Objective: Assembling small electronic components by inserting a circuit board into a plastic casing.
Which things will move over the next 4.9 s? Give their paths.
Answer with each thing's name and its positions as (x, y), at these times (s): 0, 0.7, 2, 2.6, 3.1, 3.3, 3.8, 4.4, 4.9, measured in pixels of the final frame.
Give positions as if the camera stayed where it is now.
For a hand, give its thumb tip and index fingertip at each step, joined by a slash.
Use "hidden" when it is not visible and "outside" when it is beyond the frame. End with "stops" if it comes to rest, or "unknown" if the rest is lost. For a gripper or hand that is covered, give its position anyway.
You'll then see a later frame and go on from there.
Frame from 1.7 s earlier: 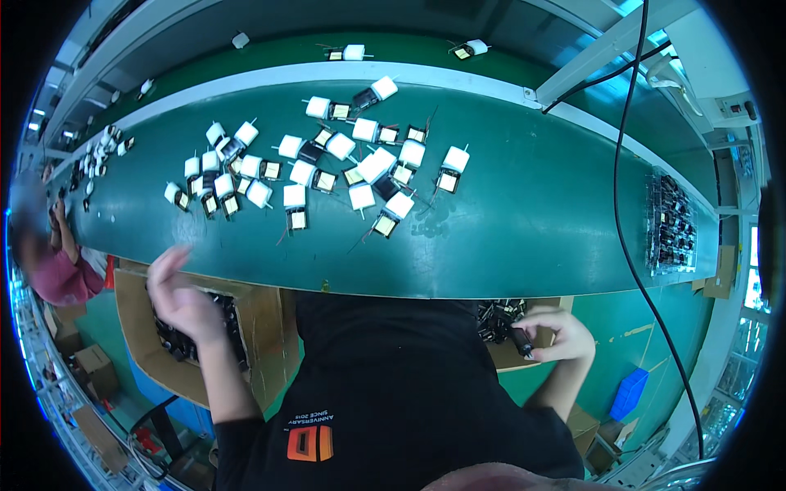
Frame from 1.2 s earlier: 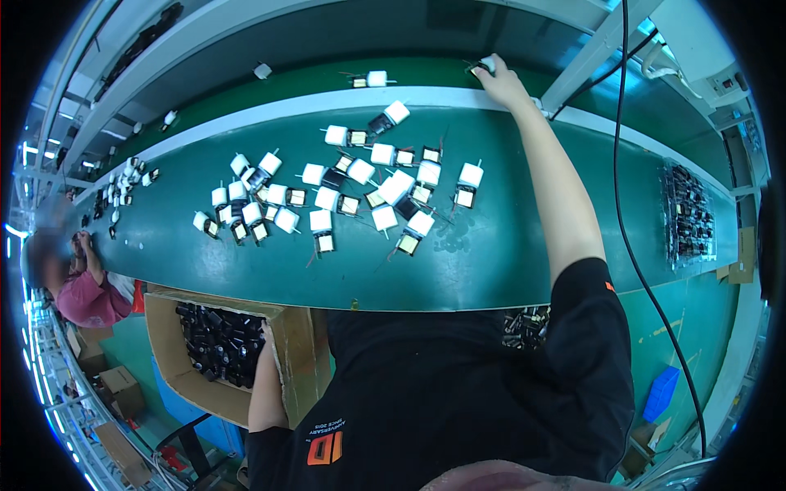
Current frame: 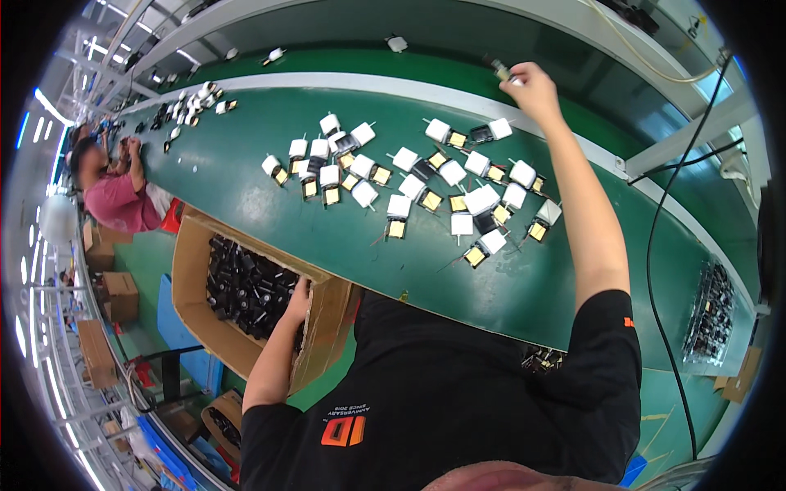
white-capped circuit module: (507, 75) (483, 278) (539, 263) (548, 270) hidden hidden hidden hidden hidden
dark translucent plastic casing: hidden (289, 292) (476, 258) (505, 274) (540, 302) stops
left hand: (316, 288)/(311, 278) (310, 269)/(284, 270) (473, 276)/(498, 229) (507, 297)/(525, 251) (525, 312)/(568, 273) stops
right hand: (501, 85)/(511, 72) (552, 284)/(551, 229) (524, 274)/(536, 230) (533, 270)/(523, 244) (549, 282)/(538, 263) (548, 280)/(535, 260) (552, 277)/(533, 259) (555, 281)/(540, 259) (565, 291)/(548, 253)

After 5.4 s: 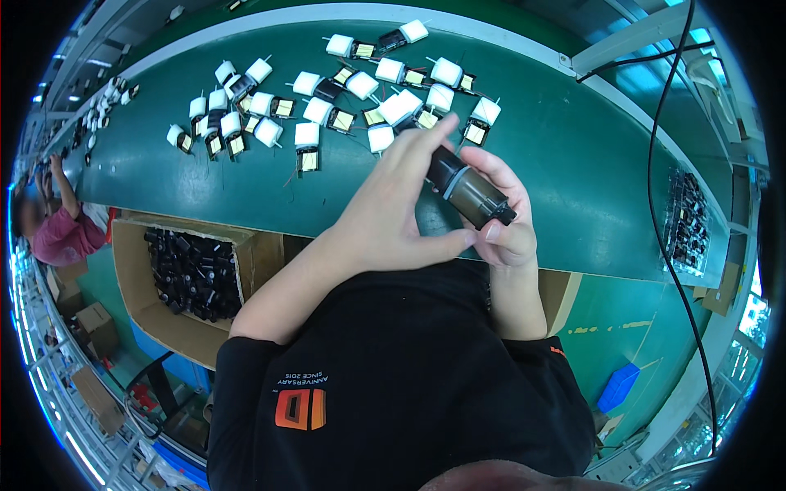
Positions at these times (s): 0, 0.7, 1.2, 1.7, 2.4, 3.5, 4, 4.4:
white-capped circuit module: hidden hidden outside outside (538, 87) (455, 187) (448, 182) hidden
dark translucent plastic casing: hidden hidden hidden hidden (173, 264) (390, 193) (417, 197) (467, 243)
left hand: (461, 231)/(459, 127) (482, 234)/(461, 157) (155, 245)/(158, 241) (260, 219)/(260, 213) (161, 260)/(174, 251) (407, 214)/(410, 165) (443, 235)/(444, 156) (481, 269)/(504, 190)
right hand: (482, 230)/(463, 149) (466, 238)/(466, 165) (543, 316)/(543, 296) outside (548, 99)/(530, 76) (437, 207)/(447, 168) (459, 198)/(445, 165) (474, 205)/(456, 170)

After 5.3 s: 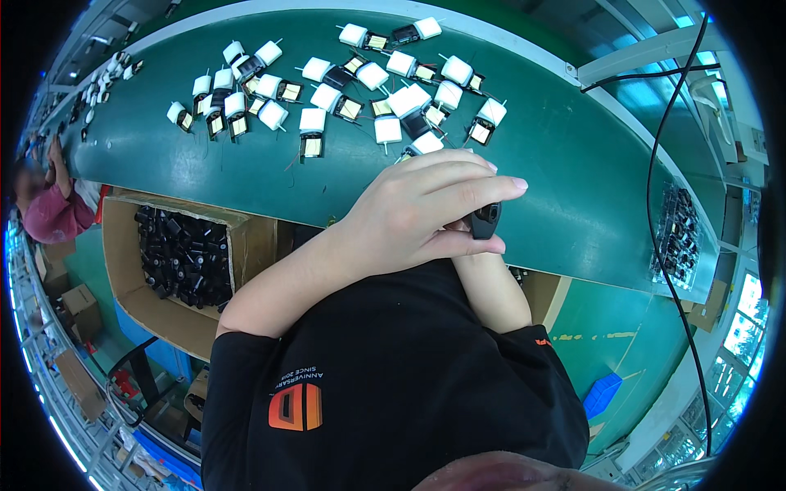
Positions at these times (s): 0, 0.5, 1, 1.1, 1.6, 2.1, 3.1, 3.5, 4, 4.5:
white-capped circuit module: hidden hidden (440, 161) (445, 161) (524, 271) hidden hidden hidden hidden hidden
dark translucent plastic casing: (484, 218) (454, 203) (472, 187) (474, 191) (541, 300) hidden hidden hidden hidden hidden
white-capped circuit module: outside outside outside outside outside outside (513, 147) (497, 183) (471, 181) (452, 168)
dark translucent plastic casing: hidden hidden hidden hidden hidden hidden (333, 171) (392, 173) (406, 180) (397, 174)
left hand: (496, 249)/(518, 189) (472, 241)/(494, 176) (477, 230)/(454, 123) (481, 228)/(459, 134) (299, 242)/(280, 155) (236, 231)/(237, 228) (340, 181)/(316, 140) (393, 197)/(410, 156) (414, 199)/(432, 152) (412, 195)/(412, 148)
right hand: (484, 192)/(446, 163) (516, 177)/(489, 129) (487, 217)/(466, 145) (485, 220)/(466, 148) (531, 310)/(531, 273) (499, 28)/(488, 13) (483, 174)/(502, 117) (460, 204)/(480, 161) (446, 196)/(461, 161) (461, 185)/(463, 133)

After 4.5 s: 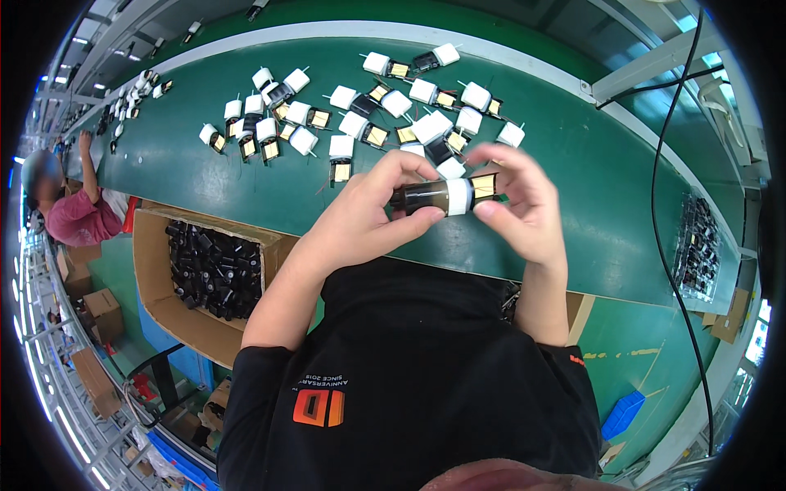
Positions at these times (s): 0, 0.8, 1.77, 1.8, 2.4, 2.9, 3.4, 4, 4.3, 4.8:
dark translucent plastic casing: (421, 199) (511, 237) (487, 220) (485, 220) (515, 226) (557, 337) hidden hidden hidden hidden
white-capped circuit module: (257, 9) (257, 9) (257, 9) (257, 9) (257, 9) (257, 9) outside (468, 5) (473, 47) (459, 215)
left hand: (435, 218)/(434, 174) (504, 255)/(527, 207) (483, 247)/(511, 196) (479, 243)/(509, 193) (500, 254)/(488, 164) (202, 230)/(204, 214) (282, 227)/(280, 220) (286, 217)/(283, 211) (276, 241)/(273, 241) (325, 243)/(271, 223)
right hand: (480, 208)/(482, 159) (517, 209)/(505, 191) (524, 233)/(513, 174) (512, 235)/(516, 172) (523, 258)/(514, 176) (552, 350)/(550, 324) outside (464, 18)/(469, 12) (499, 81)/(505, 51) (486, 248)/(493, 189)

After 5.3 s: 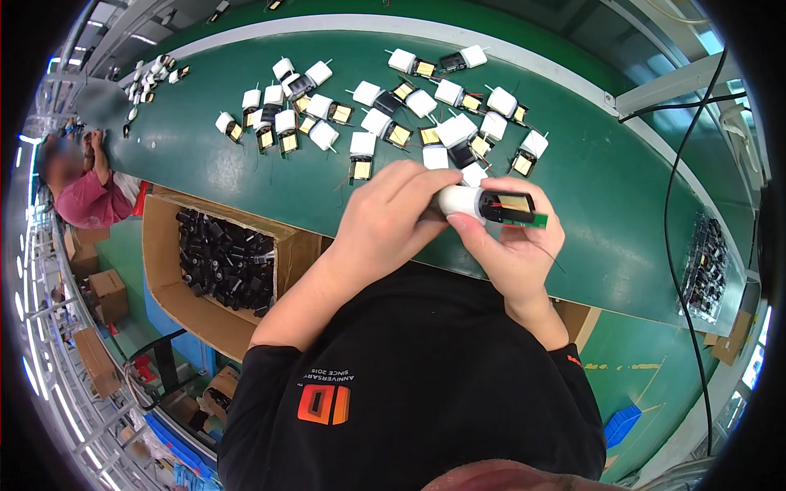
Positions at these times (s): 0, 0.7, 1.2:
dark translucent plastic casing: (434, 206) (448, 203) (504, 242)
left hand: (437, 214)/(452, 175) (449, 223)/(468, 162) (504, 265)/(527, 211)
right hand: (456, 220)/(485, 183) (494, 216)/(504, 171) (518, 233)/(505, 198)

